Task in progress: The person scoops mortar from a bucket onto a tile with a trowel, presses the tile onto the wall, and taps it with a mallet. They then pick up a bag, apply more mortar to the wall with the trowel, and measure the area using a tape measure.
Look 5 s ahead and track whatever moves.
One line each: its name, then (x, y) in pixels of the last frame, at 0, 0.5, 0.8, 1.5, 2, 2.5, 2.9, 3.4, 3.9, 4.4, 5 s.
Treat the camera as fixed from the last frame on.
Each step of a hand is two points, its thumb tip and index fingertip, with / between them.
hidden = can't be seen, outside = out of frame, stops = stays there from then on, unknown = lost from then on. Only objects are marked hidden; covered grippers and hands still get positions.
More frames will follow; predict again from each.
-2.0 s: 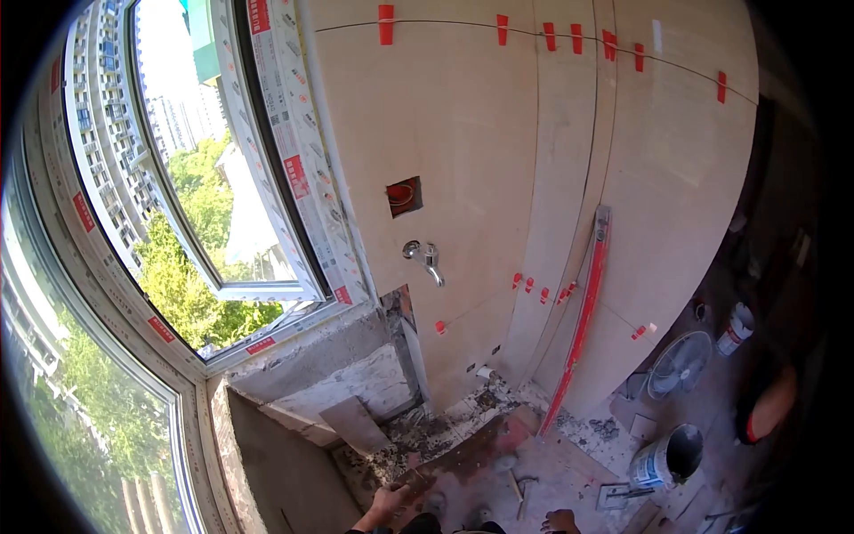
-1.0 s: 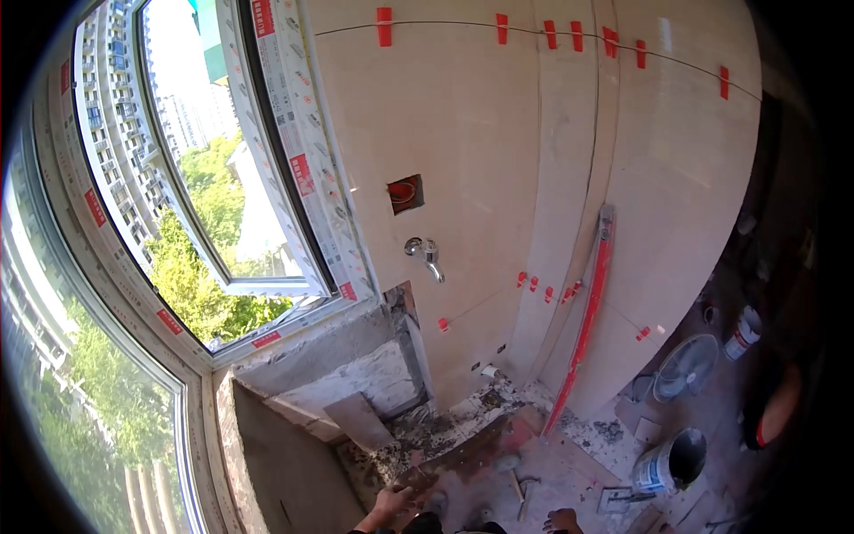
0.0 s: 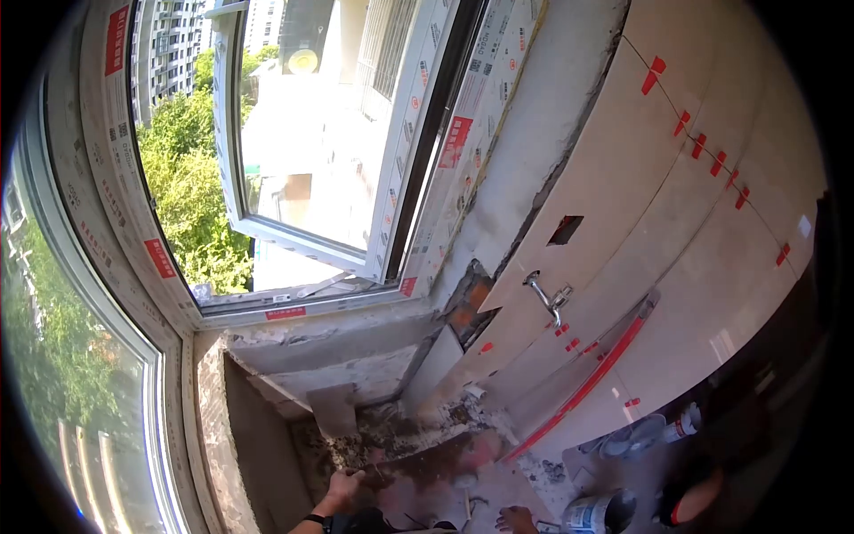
left hand: (358, 473)/(358, 472) (343, 464)/(344, 468) (344, 461)/(345, 464) (340, 463)/(342, 465) (340, 455)/(340, 456) (339, 455)/(339, 458) (340, 458)/(340, 460) (348, 464)/(349, 466) (377, 478)/(378, 482) (450, 489)/(447, 490) (495, 485)/(487, 493)
right hand: (503, 510)/(500, 514) (492, 505)/(491, 510) (492, 506)/(491, 510) (490, 503)/(488, 509) (491, 500)/(488, 505) (490, 498)/(488, 503) (488, 502)/(487, 508) (488, 512)/(485, 518) (496, 515)/(492, 522) outside outside

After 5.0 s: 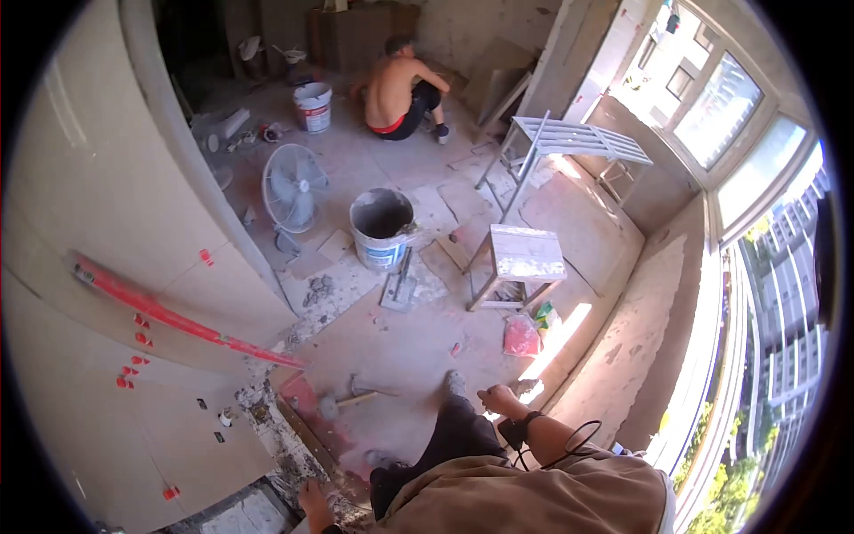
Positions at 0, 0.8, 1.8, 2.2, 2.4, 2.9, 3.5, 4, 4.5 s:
green and white plastic bag: (546, 318) (546, 318) (546, 318) (548, 328) (548, 331) (544, 337) (549, 338) (549, 339) (552, 332)
left hand: (309, 478)/(320, 481) (485, 300)/(463, 292) (480, 261)/(475, 248) (494, 258)/(485, 242) (489, 262)/(484, 243) (490, 266)/(484, 244) (501, 260)/(489, 246) (501, 262)/(492, 249) (505, 255)/(494, 248)
right hand: (481, 395)/(483, 404) (590, 369)/(585, 375) (535, 304)/(533, 305) (551, 334)/(550, 335) (545, 335)/(543, 337) (547, 344)/(549, 344) (551, 341)/(550, 345) stops

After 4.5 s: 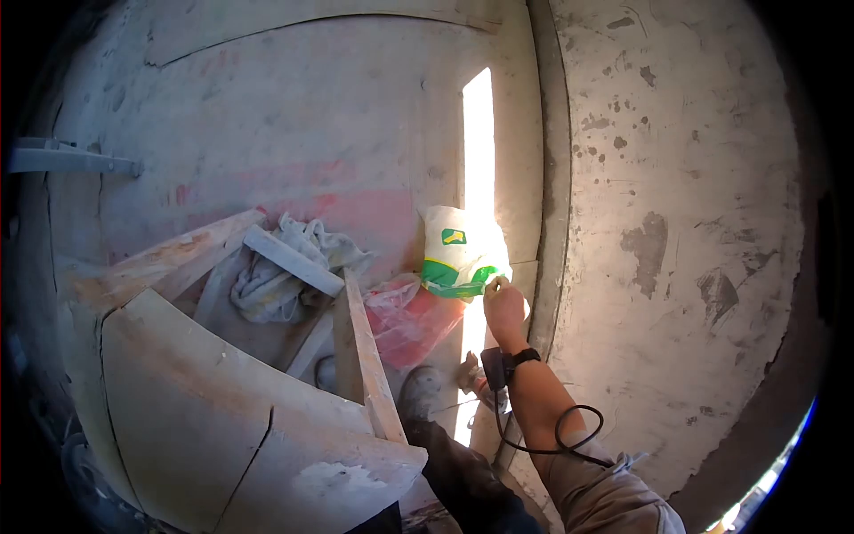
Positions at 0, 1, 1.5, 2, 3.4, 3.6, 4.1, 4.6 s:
small white tile leveling clip: (495, 284) hidden outside outside outside outside outside outside

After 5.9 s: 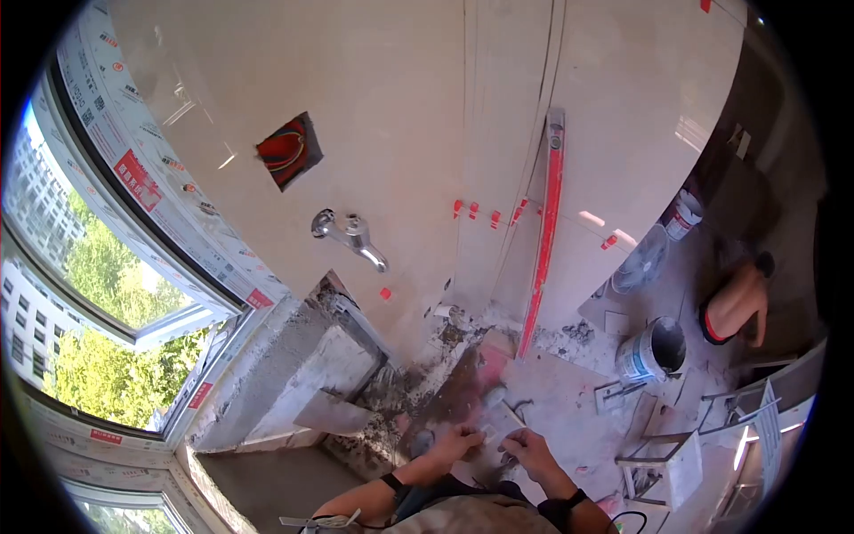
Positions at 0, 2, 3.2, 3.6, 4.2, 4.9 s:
flat-bladed mortar trowel: (621, 391) hidden hidden hidden (634, 357) (491, 387)
small white tile leveling clip: (484, 434) hidden hidden hidden hidden (429, 494)

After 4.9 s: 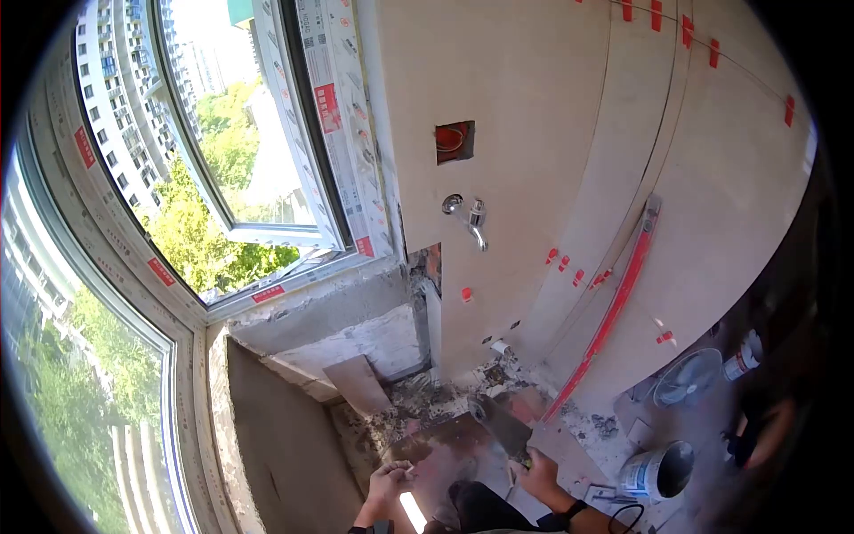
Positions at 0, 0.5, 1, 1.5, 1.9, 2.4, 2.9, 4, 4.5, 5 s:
flat-bladed mortar trowel: (506, 430) (475, 389) (443, 368) (428, 339) (416, 315) (431, 314) (427, 311) (412, 298) stops
small white tile leveling clip: (407, 471) (387, 345) (424, 297) (381, 314) (348, 342) (349, 337) (351, 341) (344, 343) stops
left hand: (402, 469)/(405, 465) (393, 342)/(396, 344) (426, 296)/(429, 299) (389, 312)/(387, 316) (351, 343)/(351, 346) stops
right hand: (513, 465)/(525, 453) (476, 420)/(491, 411) (428, 401)/(445, 403) (409, 373)/(428, 374) (399, 343)/(414, 346) (412, 342)/(423, 353) (420, 333)/(411, 344) (402, 314)/(387, 323) (416, 312)/(412, 329) (427, 317)/(416, 331)

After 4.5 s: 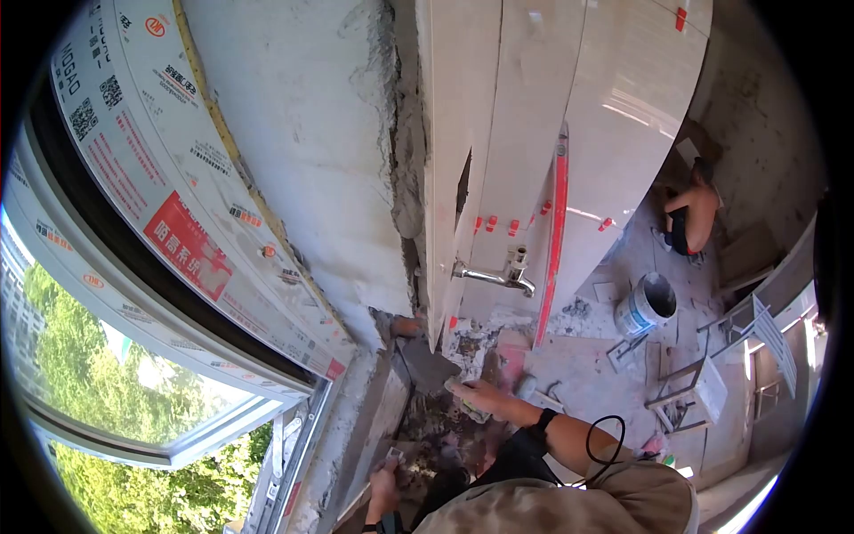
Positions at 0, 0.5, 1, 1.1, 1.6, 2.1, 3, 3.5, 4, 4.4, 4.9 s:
flat-bladed mortar trowel: (431, 370) (438, 373) (435, 365) (435, 369) (427, 364) (432, 375) (457, 383) (557, 405) (571, 393) stops
small white tile leveling clip: (394, 458) (392, 460) (398, 462) (399, 459) (401, 458) (398, 458) (402, 431) (406, 353) (414, 367) (422, 380) (416, 357)
left hand: (394, 459)/(399, 462) (396, 458)/(401, 460) (400, 459)/(406, 462) (402, 459)/(407, 462) (403, 458)/(406, 460) (400, 458)/(404, 460) (405, 429)/(409, 433) (413, 356)/(416, 358) (403, 351)/(409, 353) (424, 371)/(425, 371) (426, 357)/(429, 356)
right hand: (452, 385)/(454, 398) (470, 380)/(468, 399) (471, 368)/(466, 387) (473, 371)/(469, 390) (450, 380)/(463, 386) (455, 377)/(464, 392) (491, 390)/(493, 409) (573, 417)/(568, 434) (588, 404)/(582, 421) stops

